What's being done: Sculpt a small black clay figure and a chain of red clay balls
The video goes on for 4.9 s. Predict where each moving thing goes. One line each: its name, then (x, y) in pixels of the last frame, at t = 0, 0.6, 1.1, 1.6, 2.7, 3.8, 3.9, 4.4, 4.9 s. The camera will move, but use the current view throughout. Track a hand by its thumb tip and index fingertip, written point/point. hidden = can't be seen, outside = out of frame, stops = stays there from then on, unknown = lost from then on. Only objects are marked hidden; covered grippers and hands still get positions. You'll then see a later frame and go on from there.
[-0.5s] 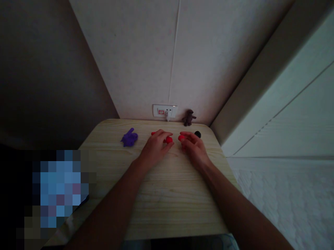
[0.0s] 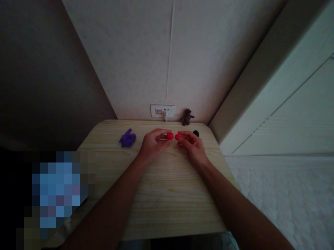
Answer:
right hand: (178, 138)/(178, 134) (176, 139)/(178, 133) (176, 141)/(178, 135) stops

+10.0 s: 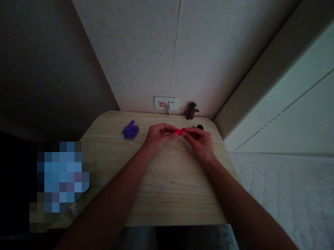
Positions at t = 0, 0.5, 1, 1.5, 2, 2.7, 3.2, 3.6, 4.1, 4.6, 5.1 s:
left hand: (181, 135)/(176, 131) (182, 136)/(177, 131) (181, 135)/(176, 130) (179, 129)/(176, 127) (178, 127)/(176, 128) (178, 129)/(176, 130) (178, 129)/(176, 130) (178, 128)/(176, 130) (179, 127)/(177, 130) (160, 120)/(162, 123) (163, 132)/(165, 124)
right hand: (181, 133)/(182, 130) (181, 133)/(182, 130) (181, 133)/(182, 130) (181, 133)/(182, 125) (180, 134)/(181, 128) (179, 134)/(180, 129) (179, 135)/(180, 129) (181, 133)/(181, 129) (177, 136)/(182, 123) (180, 133)/(186, 129) (177, 137)/(177, 137)

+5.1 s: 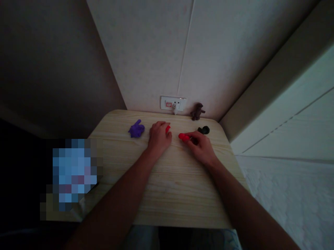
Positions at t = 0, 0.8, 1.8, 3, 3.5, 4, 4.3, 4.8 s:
red clay lump: (167, 128) (169, 123) (185, 131) (185, 134) (182, 132) (182, 133) (180, 131) (162, 120)
small red clay piece: hidden hidden hidden hidden hidden hidden (190, 132) (204, 125)
left hand: (169, 132)/(170, 124) (175, 125)/(173, 118) (189, 136)/(186, 128) (188, 137)/(185, 135) (186, 132)/(182, 129) (190, 135)/(187, 134) (188, 134)/(184, 132) (170, 121)/(168, 120)
right hand: (182, 138)/(182, 137) (186, 137)/(186, 132) (186, 136)/(185, 128) (187, 138)/(188, 137) (188, 133)/(189, 132) (187, 135)/(188, 134) (187, 134)/(187, 133) (202, 126)/(202, 127)

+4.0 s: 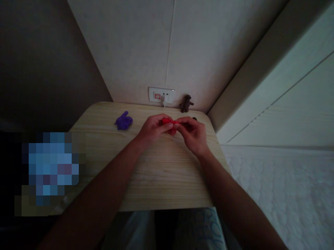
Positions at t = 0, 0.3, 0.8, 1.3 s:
red clay lump: (168, 122) (165, 120) (148, 110) (153, 122)
small red clay piece: hidden (177, 122) (190, 115) (183, 120)
left hand: (176, 125)/(174, 124) (174, 123)/(171, 122) (157, 111)/(155, 111) (153, 123)/(157, 117)
right hand: (173, 124)/(174, 123) (174, 123)/(173, 123) (188, 115)/(188, 117) (182, 121)/(184, 119)

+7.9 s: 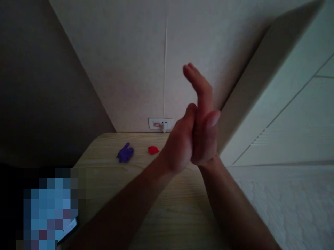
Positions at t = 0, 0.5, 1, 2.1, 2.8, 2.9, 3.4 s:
small red clay piece: hidden hidden (195, 120) (184, 105) (187, 100) (186, 103) (184, 103)
right hand: (218, 125)/(181, 72) (167, 133)/(154, 85) (214, 92)/(199, 84) (178, 108)/(177, 99) (187, 104)/(184, 96) (183, 106)/(181, 97) (180, 108)/(177, 100)

